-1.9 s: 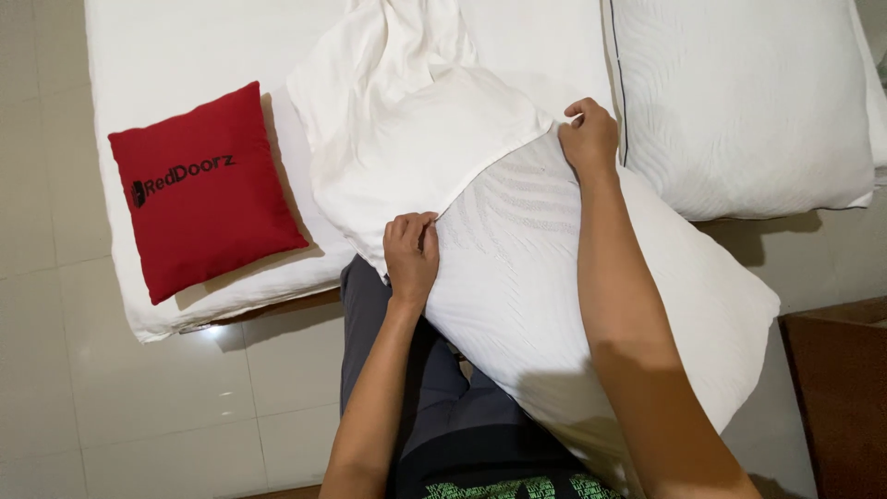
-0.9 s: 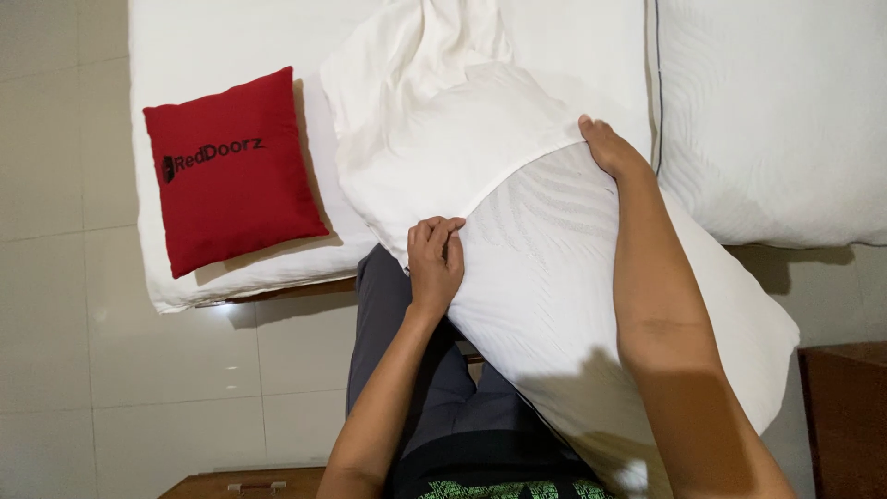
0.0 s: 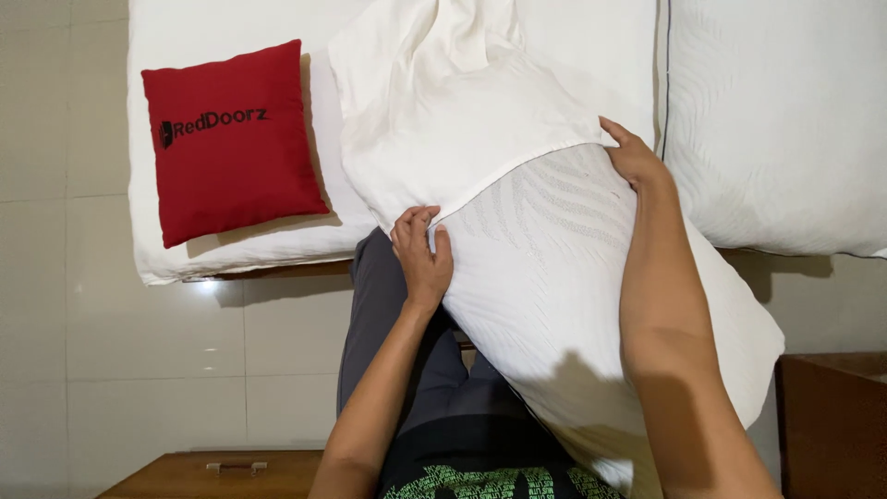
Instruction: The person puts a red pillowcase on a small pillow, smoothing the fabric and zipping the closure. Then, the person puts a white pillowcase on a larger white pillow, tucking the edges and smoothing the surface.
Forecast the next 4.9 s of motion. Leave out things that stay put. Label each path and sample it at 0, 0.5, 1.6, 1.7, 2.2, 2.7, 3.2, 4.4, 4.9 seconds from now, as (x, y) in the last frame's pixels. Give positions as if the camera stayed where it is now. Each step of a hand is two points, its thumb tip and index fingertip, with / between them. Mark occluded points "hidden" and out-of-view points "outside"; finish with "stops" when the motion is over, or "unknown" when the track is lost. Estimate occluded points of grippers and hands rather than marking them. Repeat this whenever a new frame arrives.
large white pillow: (582, 270) (579, 268) (549, 276) (550, 274) (554, 278) (549, 283) (552, 278) (560, 256) (563, 250)
white pillowcase: (455, 104) (453, 105) (445, 118) (446, 120) (447, 122) (446, 124) (445, 128) (451, 130) (450, 120)
left hand: (442, 227)/(441, 211) (439, 228)/(438, 213) (429, 238)/(427, 215) (435, 236)/(429, 215) (435, 247)/(434, 242) (446, 237)/(444, 232) (446, 247)/(447, 238) (441, 255)/(435, 249) (448, 247)/(431, 222)
right hand: (603, 151)/(601, 122) (615, 146)/(614, 147) (492, 193)/(491, 190) (489, 191)/(488, 189) (489, 191)/(492, 184) (486, 199)/(483, 195) (526, 170)/(516, 167) (575, 155)/(575, 150) (619, 110)/(619, 103)

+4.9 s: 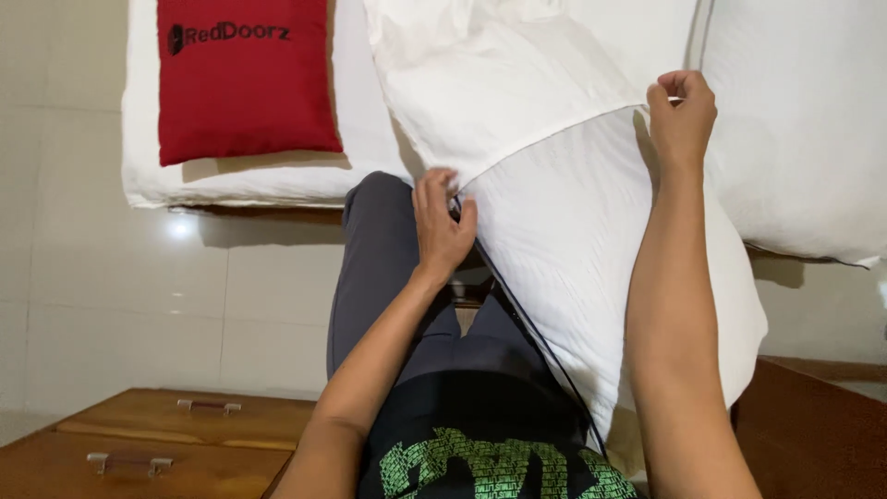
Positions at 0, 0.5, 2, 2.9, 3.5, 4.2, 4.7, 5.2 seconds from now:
large white pillow: (582, 222) (594, 231) (796, 215) (612, 183) (621, 190) (613, 174) (614, 186) (593, 197)
white pillowcase: (492, 72) (493, 58) (548, 13) (472, 15) (487, 28) (458, 51) (465, 33) (469, 59)
left hand: (470, 202)/(458, 174) (488, 211)/(477, 170) (530, 133)/(532, 127) (470, 70)/(471, 50) (466, 80)/(462, 78) (355, 6)/outside (479, 129)/(470, 92) (496, 171)/(504, 160)
right hand: (657, 91)/(658, 84) (662, 91)/(674, 119) outside (464, 168)/(471, 157) (503, 107)/(506, 111) (483, 131)/(484, 126) (501, 110)/(502, 101) (608, 74)/(615, 55)

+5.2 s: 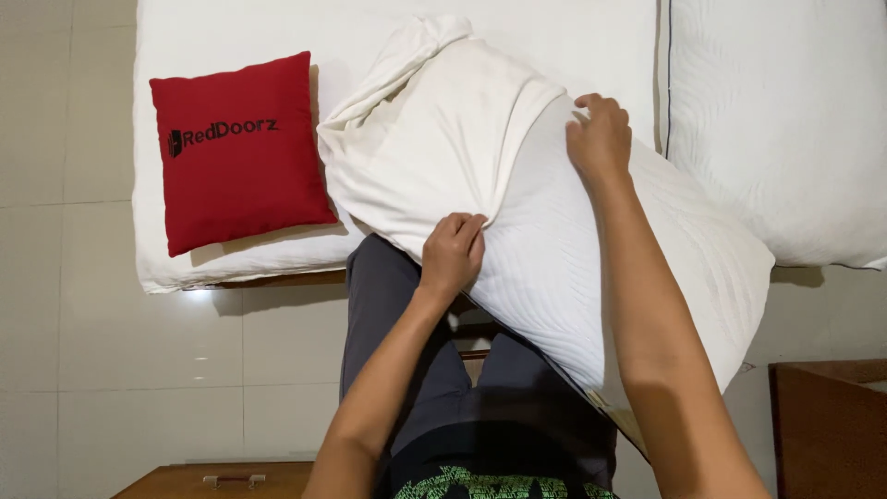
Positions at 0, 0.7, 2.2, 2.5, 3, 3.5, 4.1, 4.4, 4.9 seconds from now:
large white pillow: (575, 243) (565, 245) (569, 263) (573, 267) (565, 267) (567, 267) (568, 264) (563, 264) (546, 263)
white pillowcase: (437, 132) (436, 140) (475, 116) (478, 122) (463, 134) (467, 147) (476, 141) (477, 136) (469, 143)
left hand: (477, 229)/(484, 219) (468, 255)/(475, 249) (454, 208)/(432, 181) (500, 190)/(500, 180) (490, 209)/(494, 196) (519, 236)/(520, 225) (502, 236)/(509, 229) (465, 225)/(473, 218) (417, 262)/(411, 251)
right hand: (572, 125)/(576, 107) (567, 132)/(562, 131) (619, 137)/(622, 130) (595, 151)/(610, 120) (591, 145)/(589, 144) (592, 154)/(589, 146) (601, 151)/(608, 131) (625, 159)/(621, 158) (612, 160)/(626, 140)

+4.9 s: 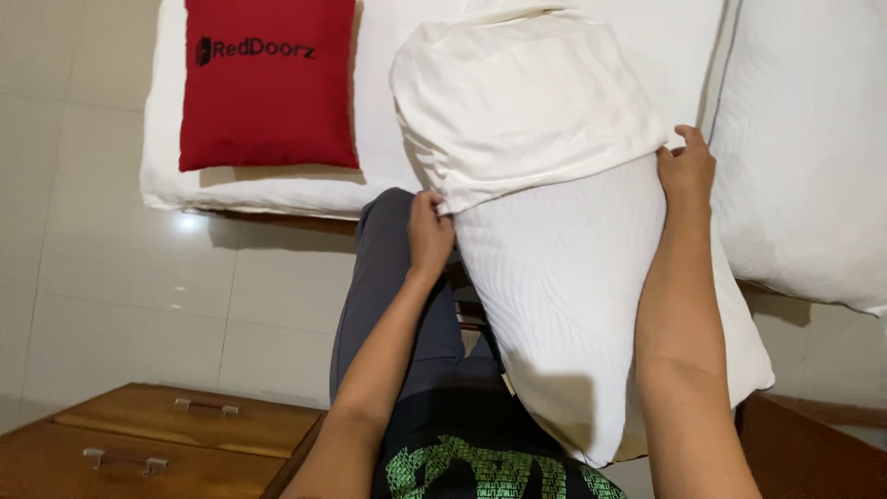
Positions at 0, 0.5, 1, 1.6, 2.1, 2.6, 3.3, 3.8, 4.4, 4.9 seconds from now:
large white pillow: (571, 243) (572, 246) (586, 245) (599, 259) (670, 255) (603, 231) (585, 253) (586, 253) (581, 251) (583, 258)
white pillowcase: (520, 104) (519, 113) (527, 109) (517, 91) (517, 92) (534, 83) (529, 106) (529, 113) (523, 112) (520, 127)
left hand: (443, 218)/(439, 205) (461, 237)/(456, 224) (472, 237)/(470, 222) (648, 78)/(650, 58) (716, 97)/(721, 100) (561, 178)/(566, 147) (536, 238)/(547, 220) (509, 231)/(515, 225) (478, 243)/(481, 226) (466, 276)/(469, 266)
right hand: (658, 152)/(676, 134) (660, 149)/(681, 154) (665, 144)/(677, 166) (640, 138)/(674, 124) (611, 131)/(641, 128) (653, 140)/(653, 151) (677, 155)/(694, 153) (708, 163)/(713, 170) (687, 157)/(695, 153) (687, 166)/(696, 168)

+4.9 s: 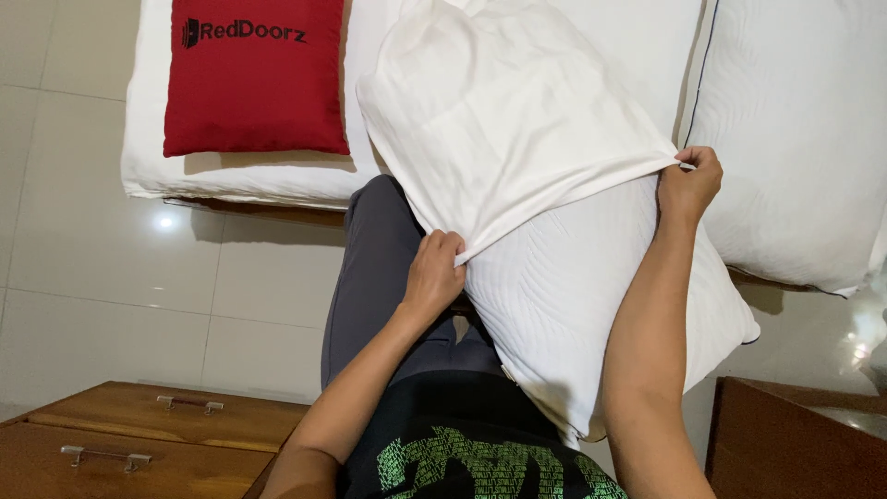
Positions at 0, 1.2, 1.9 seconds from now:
left hand: (454, 265)/(457, 256) (533, 219)/(535, 208) (593, 191)/(587, 187)
right hand: (667, 157)/(676, 159) (674, 144)/(671, 144) (644, 147)/(646, 175)

